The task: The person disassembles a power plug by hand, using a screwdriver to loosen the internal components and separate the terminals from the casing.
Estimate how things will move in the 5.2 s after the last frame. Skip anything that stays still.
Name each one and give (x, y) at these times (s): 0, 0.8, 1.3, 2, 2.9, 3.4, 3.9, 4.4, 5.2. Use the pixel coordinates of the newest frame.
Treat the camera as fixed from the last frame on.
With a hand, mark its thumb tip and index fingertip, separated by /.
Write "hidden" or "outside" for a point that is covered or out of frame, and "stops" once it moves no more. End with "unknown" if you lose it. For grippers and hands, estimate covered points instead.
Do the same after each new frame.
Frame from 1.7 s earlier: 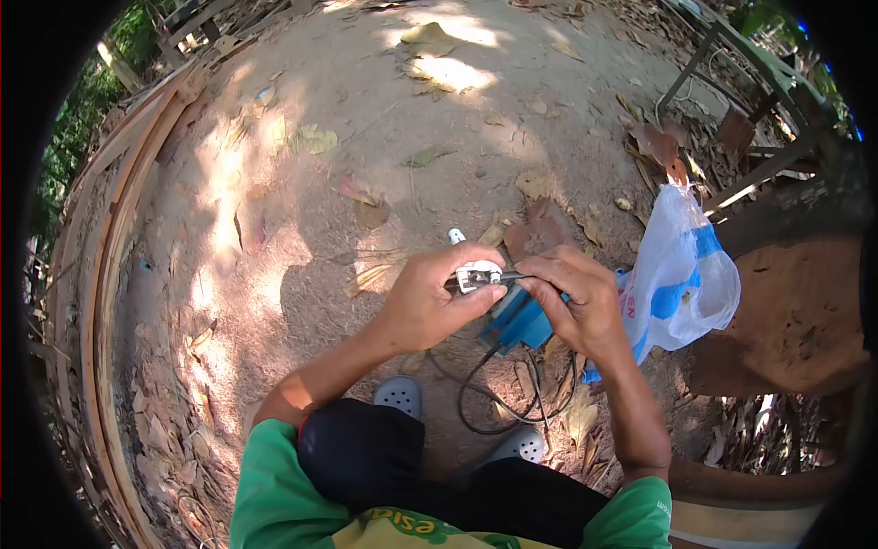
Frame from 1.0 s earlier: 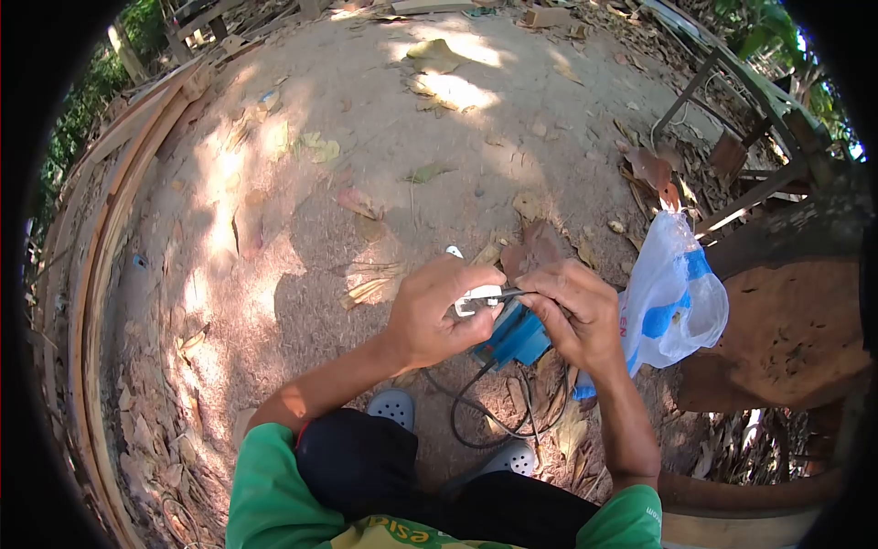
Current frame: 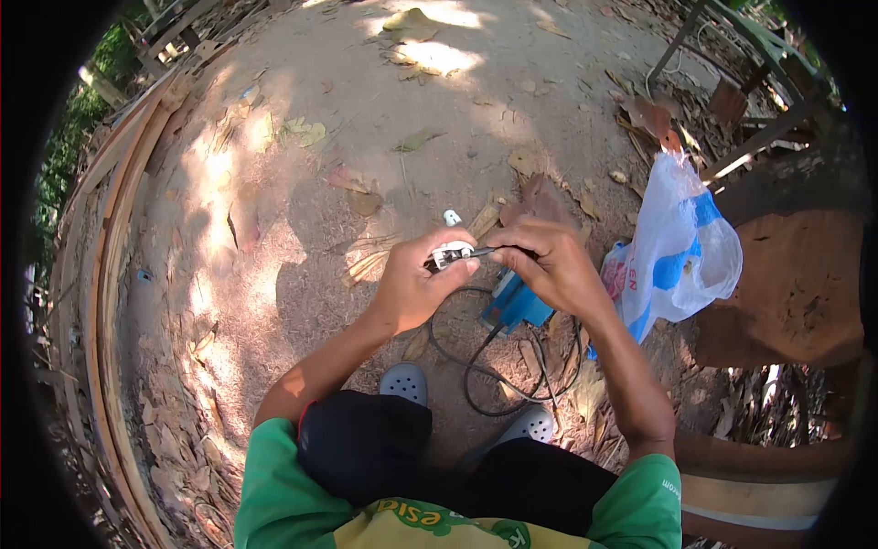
white power plug: (451, 255) (422, 291) (438, 286) (455, 287) stops
black power cord: (528, 377) (515, 359) (511, 350) (502, 342) (483, 332) (487, 337) (481, 334) stops
long screwdriver: hidden hidden hidden (644, 402) (513, 366) (512, 363) (508, 362) (500, 363) (500, 366)
left hand: (472, 267)/(470, 247) (439, 294)/(438, 286) (455, 294)/(455, 283) (466, 297)/(467, 279) (464, 287)/(465, 268) (459, 287)/(463, 268) (458, 282)/(458, 264) (457, 287)/(457, 269) (454, 288)/(458, 267)
right hand: (502, 257)/(497, 245) (490, 279)/(493, 267) (560, 421)/(567, 409) (637, 403)/(638, 399) (530, 429)/(540, 412) (530, 424)/(540, 401) (522, 422)/(534, 405) (520, 408)/(518, 422) (508, 413)/(513, 420)

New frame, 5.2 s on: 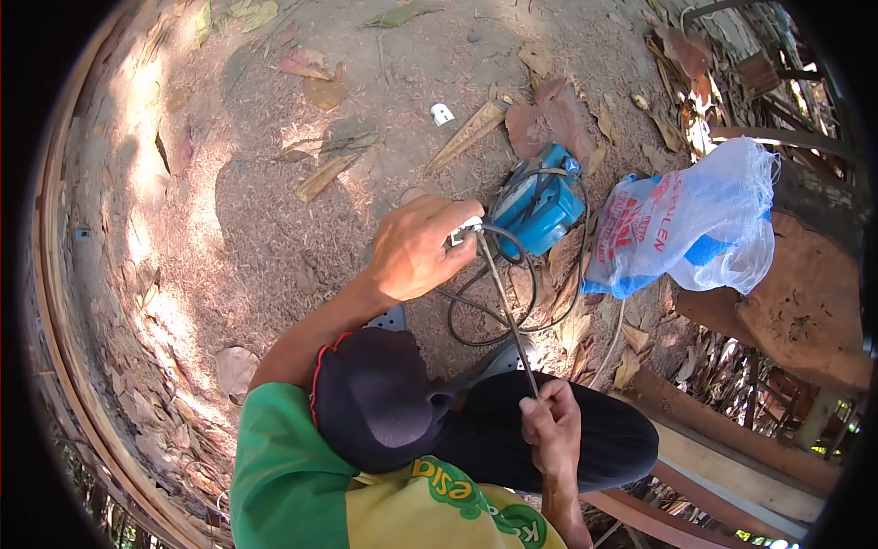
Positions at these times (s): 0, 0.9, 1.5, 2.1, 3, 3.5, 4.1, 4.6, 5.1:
white power plug: (465, 231) (463, 229) (461, 228) (454, 221) (447, 230) (416, 248) (348, 281) (390, 318) (402, 302)
black power cord: (502, 313) (499, 313) (501, 312) (502, 314) (502, 313) (494, 308) (446, 284) (449, 251) (493, 141)
long screwdriver: (517, 336) (520, 333) (514, 334) (519, 340) (515, 347) (485, 358) (492, 360) (478, 273) (525, 103)
left hand: (468, 237)/(479, 211) (470, 236)/(475, 210) (464, 233)/(474, 207) (468, 232)/(469, 207) (467, 244)/(463, 228) (429, 267)/(414, 267) (376, 281)/(364, 288) (402, 301)/(412, 320) (412, 280)/(419, 289)
right hand: (528, 399)/(530, 404) (534, 392)/(540, 389) (537, 392)/(530, 380) (538, 412)/(542, 394) (533, 414)/(541, 397) (513, 415)/(519, 396) (517, 407)/(522, 390) (462, 272)/(471, 269) (477, 131)/(478, 125)

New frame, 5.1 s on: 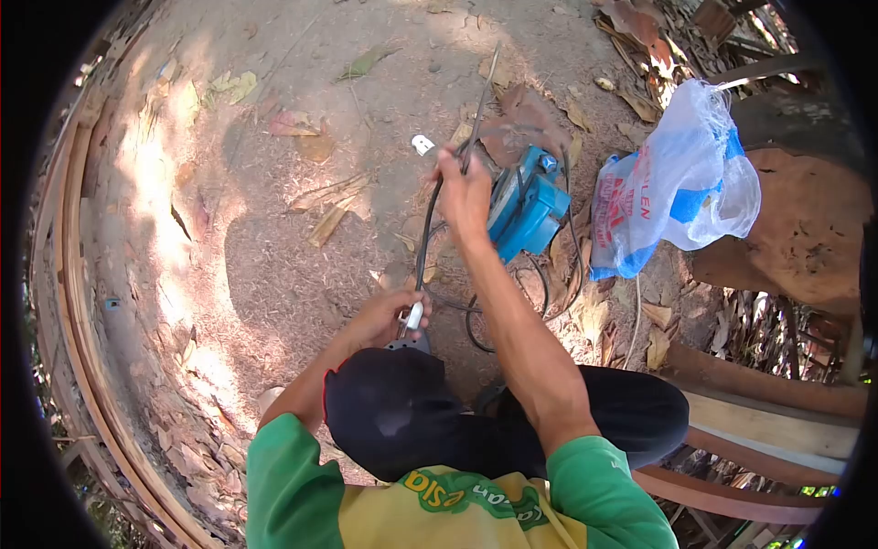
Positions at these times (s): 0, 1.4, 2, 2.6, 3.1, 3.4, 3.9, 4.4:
white power plug: (413, 316) (386, 263) (380, 252) (385, 261) stops
black power cord: (460, 158) (456, 74) (493, 76) (497, 87) (499, 101) stops
long screwdriver: (479, 117) (473, 74) (522, 343) (480, 341) (481, 338) stops
left hand: (418, 294)/(426, 302) (365, 226)/(392, 231) (372, 209)/(388, 227) (376, 216)/(392, 230) (377, 219)/(395, 223) (372, 219)/(394, 222) (376, 218)/(396, 222) (379, 219)/(397, 225)
right hand: (442, 153)/(445, 147) (468, 129)/(477, 126) (550, 391)/(550, 368) (529, 395)/(528, 368) (532, 399)/(531, 373) (530, 399)/(529, 371) stops

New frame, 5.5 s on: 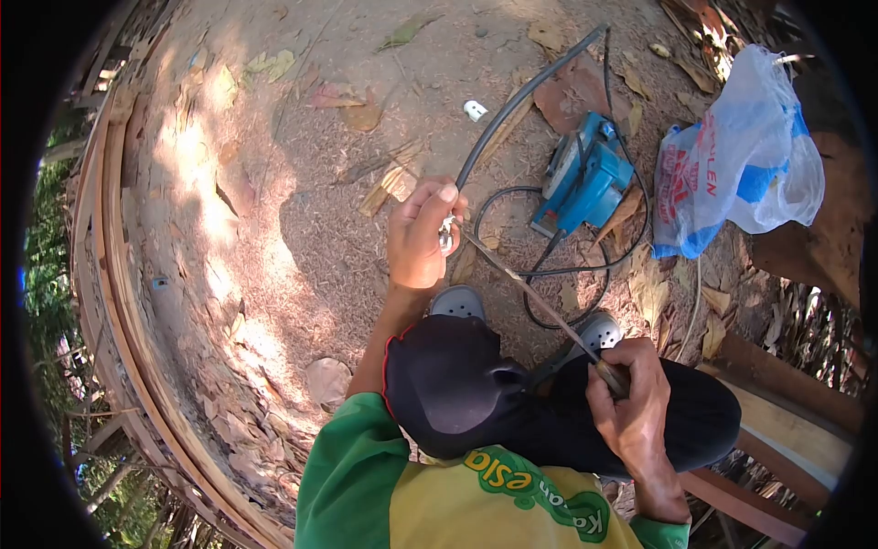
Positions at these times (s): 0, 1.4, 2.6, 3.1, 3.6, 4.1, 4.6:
black power cord: (551, 69) (546, 60) (542, 68) (541, 68) (551, 80) (554, 99) (538, 83)
long screwdriver: (543, 306) (557, 278) (558, 285) (557, 282) (555, 285) stops
left hand: (447, 188)/(458, 192) (443, 182)/(456, 196) (447, 194)/(460, 208) (448, 193)/(461, 207) (448, 200)/(463, 213) (448, 203)/(462, 215) (430, 198)/(449, 217)
right hand: (596, 371)/(610, 346) (626, 339)/(635, 316) (642, 352)/(631, 325) (636, 343)/(629, 322) (634, 341)/(623, 318) (619, 350)/(611, 321) (619, 349)/(610, 310)

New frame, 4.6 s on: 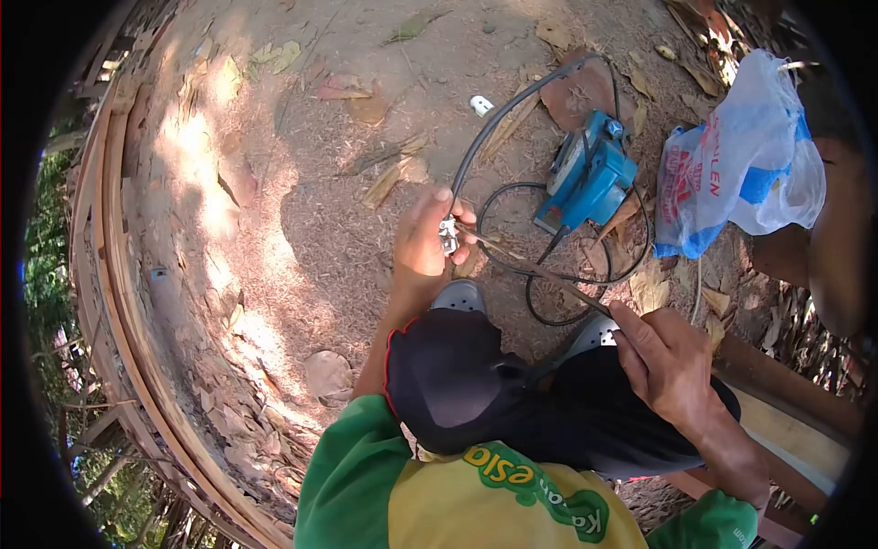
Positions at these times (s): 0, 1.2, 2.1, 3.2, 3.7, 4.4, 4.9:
black power cord: (549, 78) (529, 65) (547, 101) (548, 107) (549, 104) (534, 116) (530, 111)
long screwdriver: (560, 283) (582, 290) (554, 291) (544, 296) (538, 298) (545, 298) (546, 293)
left hand: (438, 188)/(456, 208) (460, 223)/(467, 222) (474, 240)/(468, 228) (474, 230)/(463, 222) (477, 224)/(462, 221) (478, 229)/(462, 227) (475, 231)/(463, 229)
right hand: (624, 343)/(617, 304) (631, 351)/(633, 317) (620, 360)/(617, 322) (594, 360)/(604, 333) (588, 359)/(584, 338) (609, 368)/(593, 336) (602, 357)/(609, 329)

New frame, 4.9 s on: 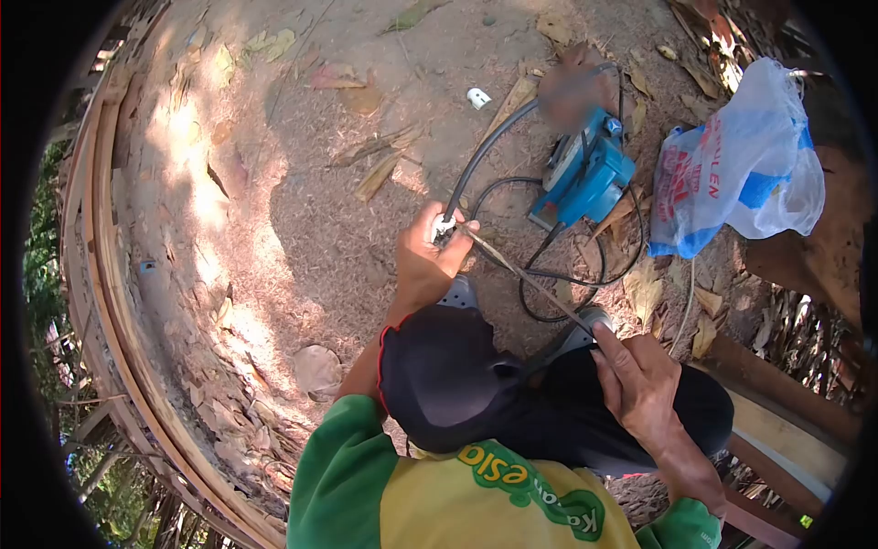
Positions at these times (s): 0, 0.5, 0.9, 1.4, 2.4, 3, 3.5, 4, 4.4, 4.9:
long screwdriver: (543, 292) (541, 296) (541, 299) (539, 302) (532, 297) (530, 304) (531, 303) (530, 306) stops
left hand: (472, 227)/(459, 224) (477, 227)/(461, 224) (479, 223)/(461, 222) (478, 221)/(460, 221) (476, 212)/(456, 217) (472, 214)/(454, 218) stops
right hand: (599, 358)/(608, 330) (594, 366)/(595, 335) (596, 358)/(583, 344) (593, 370)/(594, 336) (595, 370)/(588, 333) (577, 375)/(579, 347) (585, 373)/(590, 340) (583, 368)/(586, 338) (574, 370)/(579, 342) (570, 370)/(568, 340)

